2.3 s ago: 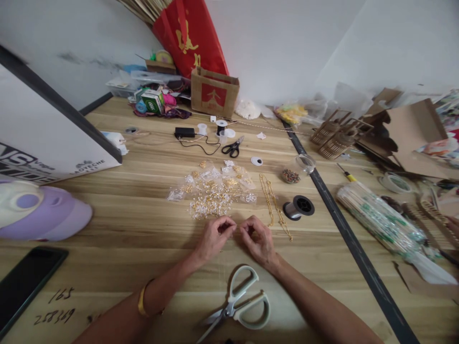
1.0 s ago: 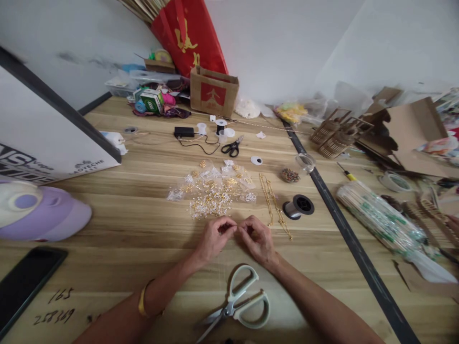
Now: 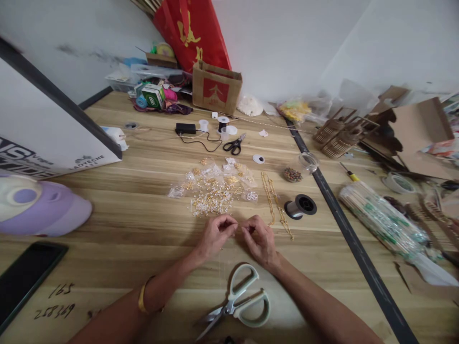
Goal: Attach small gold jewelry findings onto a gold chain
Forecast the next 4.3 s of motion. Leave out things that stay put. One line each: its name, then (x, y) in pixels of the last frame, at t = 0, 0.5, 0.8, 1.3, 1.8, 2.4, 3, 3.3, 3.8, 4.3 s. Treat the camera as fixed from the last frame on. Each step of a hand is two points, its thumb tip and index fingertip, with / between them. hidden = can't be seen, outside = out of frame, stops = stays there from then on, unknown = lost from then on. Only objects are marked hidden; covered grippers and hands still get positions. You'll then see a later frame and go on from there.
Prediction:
thin strand with small gold beads: (239, 230) (239, 230) (238, 230) (238, 230) (237, 231) (237, 230) (248, 235) (255, 233) (247, 239) (232, 246)
left hand: (238, 226)/(237, 230) (238, 227)/(237, 231) (238, 227)/(238, 231) (239, 222)/(237, 229) (240, 222)/(237, 227) (241, 225)/(236, 227) (242, 238)/(243, 241) (247, 240)/(250, 245) (241, 236)/(243, 241) (228, 241)/(228, 246)
right hand: (243, 229)/(242, 232) (243, 230)/(242, 233) (242, 229)/(242, 233) (242, 229)/(241, 232) (241, 229)/(239, 231) (240, 229)/(239, 230) (261, 217)/(251, 225) (275, 207)/(260, 212) (253, 244)/(243, 224) (235, 252)/(232, 250)

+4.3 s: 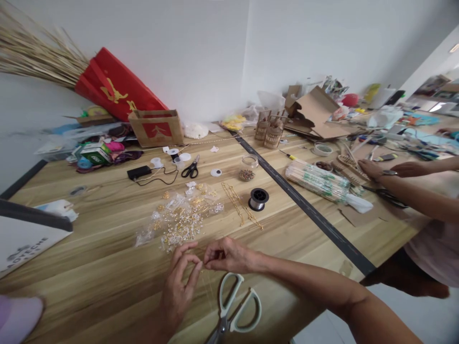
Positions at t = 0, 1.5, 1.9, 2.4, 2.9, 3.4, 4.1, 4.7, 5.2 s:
thin strand with small gold beads: (203, 265) (207, 249) stops
left hand: (198, 262)/(199, 267) (197, 231)/(200, 232) (201, 227)/(202, 230) (202, 226)/(203, 230) (201, 232)/(199, 232) (206, 239)/(204, 238) (207, 240)/(206, 240) stops
right hand: (207, 268)/(204, 269) (211, 231)/(213, 234) (212, 230)/(212, 234) (214, 231)/(213, 233) (215, 231)/(215, 233) (213, 242)/(212, 243) stops

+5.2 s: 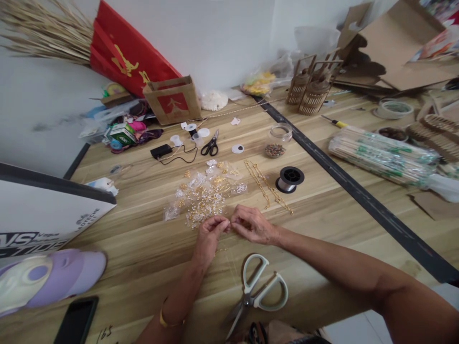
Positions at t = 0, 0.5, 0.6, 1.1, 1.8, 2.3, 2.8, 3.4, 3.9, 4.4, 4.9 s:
left hand: (228, 223)/(228, 224) (229, 224)/(230, 226) (230, 224)/(230, 227) (229, 220)/(229, 223) (223, 214)/(226, 214) (225, 214)/(226, 218) (223, 212)/(225, 215) (229, 219)/(228, 222) stops
right hand: (234, 226)/(233, 227) (235, 223)/(234, 224) (236, 217)/(234, 218) (231, 225)/(232, 222) (235, 212)/(234, 214) (235, 211)/(236, 213) (235, 211)/(236, 214) (235, 221)/(236, 224) stops

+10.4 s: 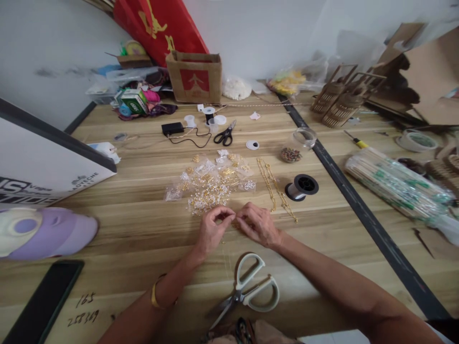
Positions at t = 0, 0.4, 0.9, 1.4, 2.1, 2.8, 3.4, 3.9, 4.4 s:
thin strand with small gold beads: (235, 220) (235, 220) (235, 218) (232, 218) (232, 218) (235, 218) (228, 235) stops
left hand: (233, 216)/(234, 218) (233, 217)/(235, 220) (234, 215)/(234, 220) (232, 212)/(231, 218) (231, 211)/(232, 217) (234, 212)/(234, 218) (263, 192)/(266, 194) (266, 189)/(265, 194) (266, 185)/(266, 190)

